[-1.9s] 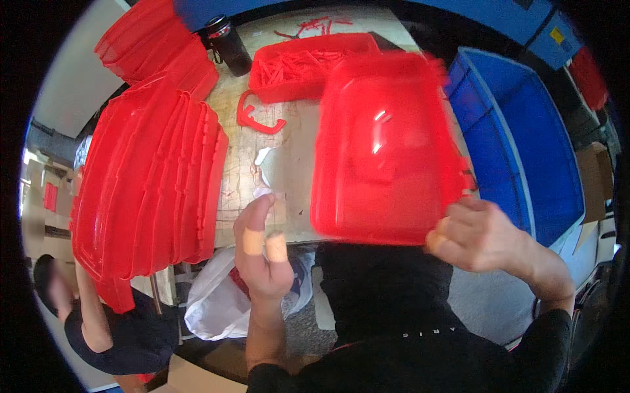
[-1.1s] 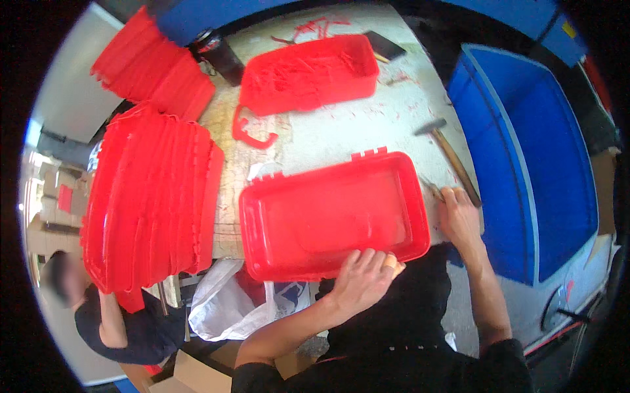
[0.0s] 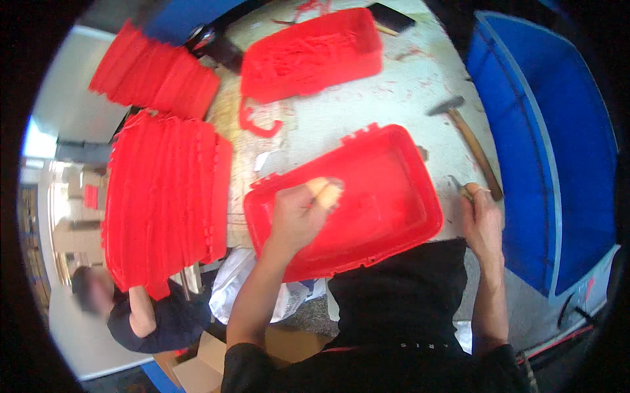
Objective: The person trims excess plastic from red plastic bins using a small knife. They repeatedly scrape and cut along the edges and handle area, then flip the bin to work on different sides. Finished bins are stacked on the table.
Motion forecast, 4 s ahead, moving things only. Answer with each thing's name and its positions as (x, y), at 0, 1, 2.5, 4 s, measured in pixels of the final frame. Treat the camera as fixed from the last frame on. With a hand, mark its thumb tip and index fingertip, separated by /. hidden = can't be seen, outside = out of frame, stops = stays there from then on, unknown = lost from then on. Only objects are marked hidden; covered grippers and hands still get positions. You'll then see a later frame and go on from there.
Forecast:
red plastic toolbox lid: (345, 203) (343, 216) (327, 193) (346, 197)
small yellow-handled knife: (464, 191) hidden hidden (478, 174)
small red plastic strip: hidden hidden (398, 121) (481, 244)
left hand: (330, 189)/(335, 188) (329, 168)/(321, 164) (317, 197)/(315, 167) (326, 112)/(325, 97)
right hand: (466, 200)/(466, 189) (279, 112)/(275, 101) (407, 137)/(395, 139) (477, 253)/(473, 249)

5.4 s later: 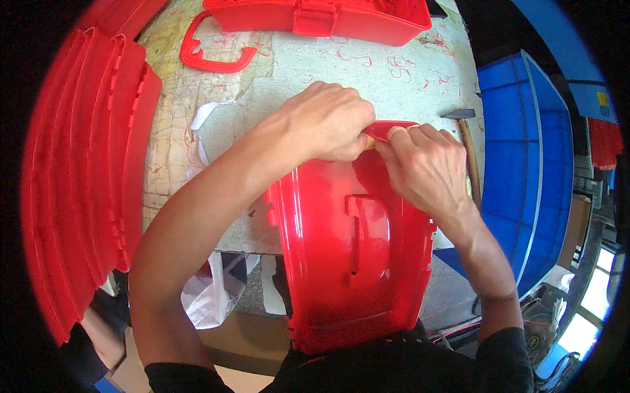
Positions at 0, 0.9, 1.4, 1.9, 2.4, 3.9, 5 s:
red plastic toolbox lid: (352, 241) (356, 242) (355, 238) (355, 237) (357, 239) (363, 225) (355, 228)
left hand: (361, 141)/(347, 130) (365, 134)/(348, 126) (368, 134)/(350, 123) (372, 138)/(353, 122) (374, 140)/(353, 123) (361, 116)/(349, 108) (355, 126)/(338, 118)
right hand: (386, 143)/(401, 149) (401, 122)/(407, 121) (385, 128)/(406, 111) (389, 132)/(403, 122) (397, 134)/(405, 138) (394, 108)/(403, 111) (392, 124)/(397, 128)

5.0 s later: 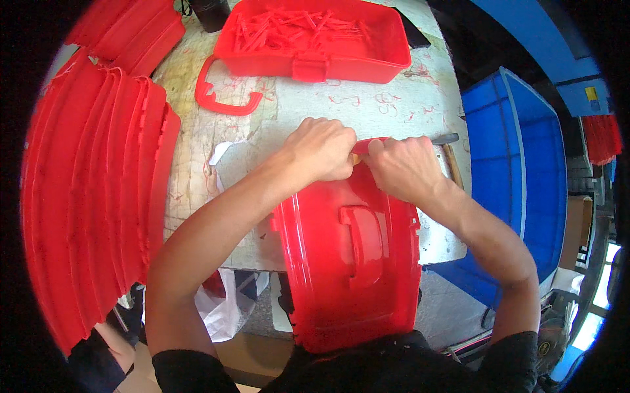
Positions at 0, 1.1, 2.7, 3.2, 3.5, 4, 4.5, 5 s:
red plastic toolbox lid: (351, 248) (354, 236) (328, 203) (352, 247) (360, 252) stops
small red plastic strip: hidden hidden (377, 323) (360, 232) (343, 163) (355, 172) (363, 169) hidden
left hand: (348, 160)/(334, 154) (370, 156)/(356, 154) (308, 110)/(306, 78) (319, 153)/(326, 130) (333, 171)/(327, 155) (341, 173)/(326, 160) (351, 174)/(331, 158) (345, 171)/(330, 160)
right hand: (381, 156)/(386, 159) (351, 38)/(345, 35) (392, 324)/(388, 321) (367, 168)/(370, 159) (361, 172)/(367, 167) (357, 178)/(367, 176) (366, 174)/(374, 176) (363, 171)/(372, 176)

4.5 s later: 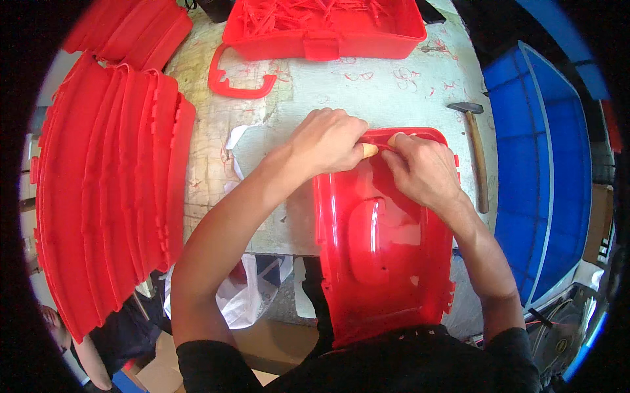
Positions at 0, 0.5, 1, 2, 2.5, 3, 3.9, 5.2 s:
red plastic toolbox lid: (384, 238) (384, 236) (386, 239) (379, 233) (344, 215) (356, 227) (368, 216) (358, 218)
small yellow-handled knife: (481, 202) (481, 202) (481, 202) (481, 202) (481, 202) (514, 243) (483, 219) (477, 233)
left hand: (372, 153)/(351, 137) (366, 149)/(350, 139) (362, 141)/(350, 136) (375, 137)/(361, 120) (263, 149)/(253, 151) (411, 187)/(394, 166) (399, 166)/(369, 148) (408, 160)/(378, 149)
right hand: (387, 152)/(396, 154) (384, 149)/(395, 155) (390, 143)/(399, 149) (398, 136)/(408, 130) (465, 187)/(467, 181) (482, 223)/(477, 219) (453, 216)/(441, 230) (471, 224)/(469, 228)

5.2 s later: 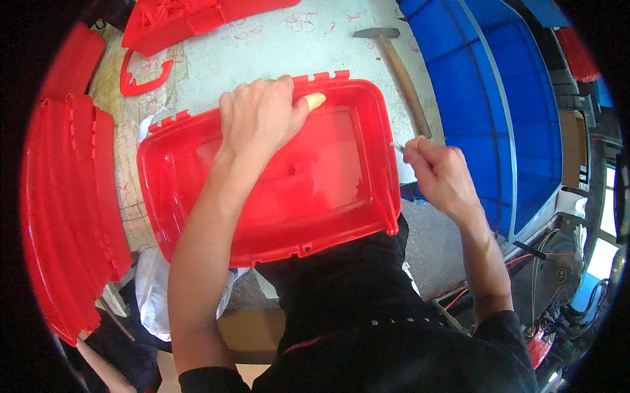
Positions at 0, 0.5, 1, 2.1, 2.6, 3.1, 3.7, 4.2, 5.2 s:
red plastic toolbox lid: (274, 175) (274, 170) (250, 151) (293, 196) (298, 196) (296, 197) (285, 204) (287, 200) (284, 196)
small yellow-handled knife: (400, 148) (420, 167) (450, 211) (372, 133) (382, 159) (404, 263) (388, 121) (416, 187) (432, 198)
left hand: (313, 99)/(280, 97) (309, 100)/(274, 100) (245, 78)/(231, 81) (322, 116)/(319, 91) (322, 115)/(320, 93) (318, 109)/(317, 86) (323, 103)/(323, 89) (317, 101)/(320, 89) (316, 103)/(311, 84)
right hand: (410, 153)/(410, 158) (406, 181)/(413, 163) (434, 210)/(436, 213) (376, 131)/(373, 156) (386, 156)/(382, 178) (410, 251)/(412, 252) (402, 122)/(405, 129) (426, 192)/(433, 195) (428, 195)/(435, 199)

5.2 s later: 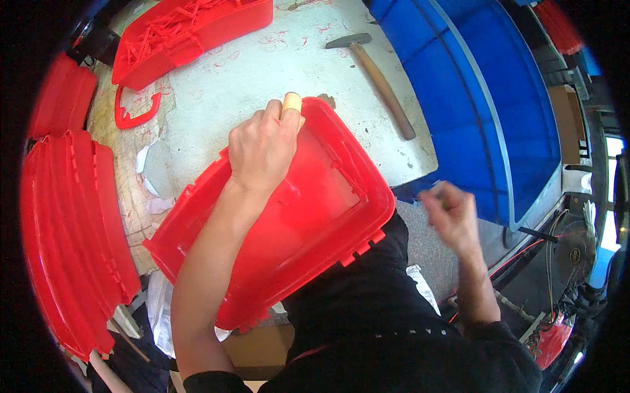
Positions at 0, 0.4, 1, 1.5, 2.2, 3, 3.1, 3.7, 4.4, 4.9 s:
red plastic toolbox lid: (276, 211) (277, 214) (273, 219) (278, 218) (279, 217) (276, 217) (276, 216) (279, 220) (263, 222) (210, 192)
small yellow-handled knife: (423, 197) (383, 157) (361, 136) (372, 154) (395, 204) (415, 214) (426, 213) (351, 128) (337, 140) hidden
left hand: (296, 119)/(289, 101) (298, 125)/(290, 106) (295, 130)/(299, 108) (297, 130)/(299, 109) (306, 127)/(295, 115) (299, 128)/(288, 115) (298, 128)/(287, 115) (305, 135)/(296, 118) (229, 183)/(221, 167) (213, 205)/(218, 123)
right hand: (420, 194)/(427, 197) (391, 157)/(388, 161) (368, 137)/(374, 145) (381, 157)/(390, 164) (402, 210)/(414, 217) (406, 217)/(414, 220) (409, 217)/(416, 217) (349, 144)/(358, 137) (343, 156)/(354, 146) (396, 75)/(393, 64)

